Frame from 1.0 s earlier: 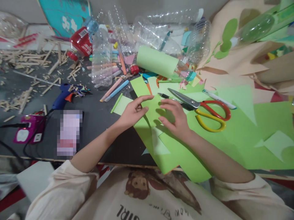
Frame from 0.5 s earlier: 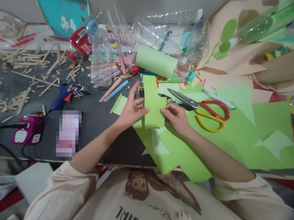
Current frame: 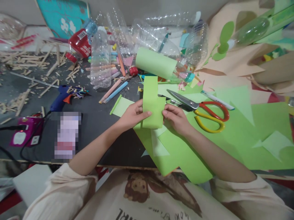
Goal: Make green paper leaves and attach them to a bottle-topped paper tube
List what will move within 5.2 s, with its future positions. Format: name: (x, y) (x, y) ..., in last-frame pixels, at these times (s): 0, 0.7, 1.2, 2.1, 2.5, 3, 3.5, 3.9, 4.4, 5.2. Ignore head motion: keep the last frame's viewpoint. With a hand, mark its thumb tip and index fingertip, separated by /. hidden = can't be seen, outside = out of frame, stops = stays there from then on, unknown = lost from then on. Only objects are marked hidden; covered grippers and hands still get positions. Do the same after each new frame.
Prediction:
green paper strip: (153, 105) (147, 100) (140, 104) (153, 116) (151, 120) (156, 131) (157, 135) (157, 136) (157, 135) (155, 123)
left hand: (156, 112)/(155, 103) (159, 115)/(154, 111) (141, 101)/(132, 88) (150, 114)/(147, 119) (156, 116)/(147, 121) (163, 120)/(149, 124) (156, 117)/(150, 115) (154, 115)/(153, 113) (155, 116)/(153, 110) (158, 118)/(151, 121)
right hand: (161, 112)/(160, 116) (153, 119)/(153, 113) (157, 115)/(154, 110) (157, 112)/(158, 110) (163, 108)/(162, 103) (156, 115)/(157, 108) (153, 116)/(159, 119) (153, 116)/(159, 120) (154, 114)/(159, 119) (168, 104)/(170, 107)

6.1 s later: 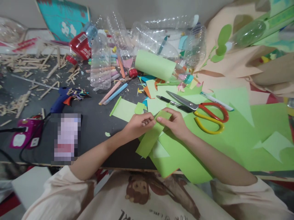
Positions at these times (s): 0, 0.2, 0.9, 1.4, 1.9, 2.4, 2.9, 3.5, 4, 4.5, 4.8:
green paper strip: (153, 134) (152, 136) (153, 131) (156, 127) (153, 131) (148, 142) (156, 130) (159, 122) (161, 127) (154, 120) (152, 120)
left hand: (155, 122)/(148, 126) (157, 123)/(148, 128) (155, 124)/(147, 128) (153, 117)/(152, 122) (152, 125)/(149, 128) (156, 123)/(151, 127) (154, 124)/(151, 128) (154, 118)/(149, 123) (161, 124)/(152, 120) (151, 119)/(151, 119) (155, 119)/(155, 114)
right hand: (154, 118)/(158, 119) (154, 118)/(157, 119) (161, 109)/(164, 113) (158, 113)/(158, 114) (161, 109)/(163, 112) (154, 120)/(156, 122) (167, 103)/(167, 107) (164, 116)/(157, 108) (160, 117)/(157, 114) (156, 119)/(154, 118) (158, 118)/(155, 116)

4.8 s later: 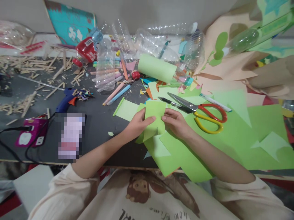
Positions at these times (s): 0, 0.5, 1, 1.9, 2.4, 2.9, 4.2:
green paper strip: (154, 120) (139, 116) (143, 119) (143, 120) (143, 119) (143, 120) (146, 123)
scissors with red and yellow handles: (198, 109) (197, 109) (197, 108) (188, 149) (185, 154) (174, 141) (167, 139)
left hand: (158, 119)/(157, 114) (140, 108)/(139, 109) (146, 110)/(143, 109) (142, 108)/(141, 106) (142, 110)/(137, 102) (144, 111)/(139, 105) (147, 113)/(142, 112)
right hand: (161, 118)/(157, 116) (204, 121)/(204, 111) (206, 119)/(196, 104) (195, 162)/(177, 158) (178, 166)/(175, 160) (170, 155)/(175, 154) (161, 145)/(167, 146)

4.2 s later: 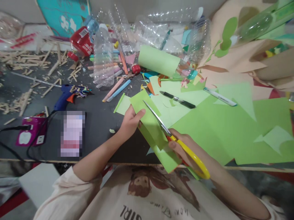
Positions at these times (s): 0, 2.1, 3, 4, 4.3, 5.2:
green paper strip: (148, 119) (151, 128) (151, 129) (140, 118) (137, 115) (147, 108)
scissors with red and yellow handles: (171, 136) (169, 142) (167, 140) (187, 126) (200, 115) (203, 111)
left hand: (149, 109)/(143, 108) (157, 120)/(148, 94) (159, 121)/(151, 93) unknown
right hand: (164, 141)/(169, 142) (182, 155)/(158, 145) (175, 155)/(159, 147) (189, 132)/(182, 122) (206, 117)/(193, 111) (146, 130)/(139, 124)

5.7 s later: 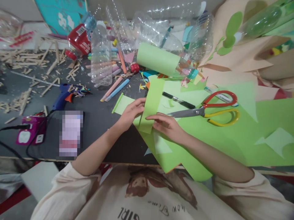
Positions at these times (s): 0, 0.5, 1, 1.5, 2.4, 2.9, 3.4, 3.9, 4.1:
green paper strip: (153, 103) (146, 111) (155, 127) (154, 124) (154, 125) (152, 123) stops
left hand: (147, 107)/(150, 103) (149, 106)/(144, 97) (157, 123)/(157, 105) (149, 112)/(156, 109) (152, 113)/(154, 101) (151, 108)/(151, 105) (151, 109)/(151, 106) (152, 112)/(150, 103) (152, 112)/(150, 104)
right hand: (151, 123)/(145, 122) (153, 123)/(151, 121) (153, 118)/(156, 115) (152, 118)/(155, 113) (152, 118)/(158, 119) (151, 123)/(156, 119) (155, 117)/(157, 119) (158, 115)/(163, 119) (157, 116)/(162, 119)

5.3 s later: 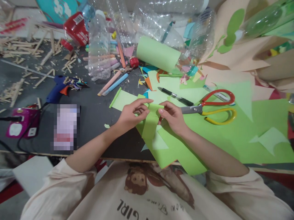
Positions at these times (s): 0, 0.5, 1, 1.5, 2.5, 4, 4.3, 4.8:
green paper strip: (152, 121) (153, 124) (153, 128) (151, 128) (144, 122) (145, 124) (150, 125) (150, 114)
left hand: (150, 111)/(152, 103) (150, 115)/(151, 96) (153, 113)/(149, 114) (151, 114)/(148, 119) (143, 106)/(140, 110) (145, 110)/(141, 117) (148, 108)/(143, 117) (148, 106)/(144, 114)
right hand: (157, 110)/(158, 112) (157, 108)/(158, 112) (151, 113)/(155, 117) (151, 115)/(153, 119) (156, 109)/(158, 113) (153, 112)/(157, 116) (155, 109)/(153, 109) (149, 119)/(146, 105)

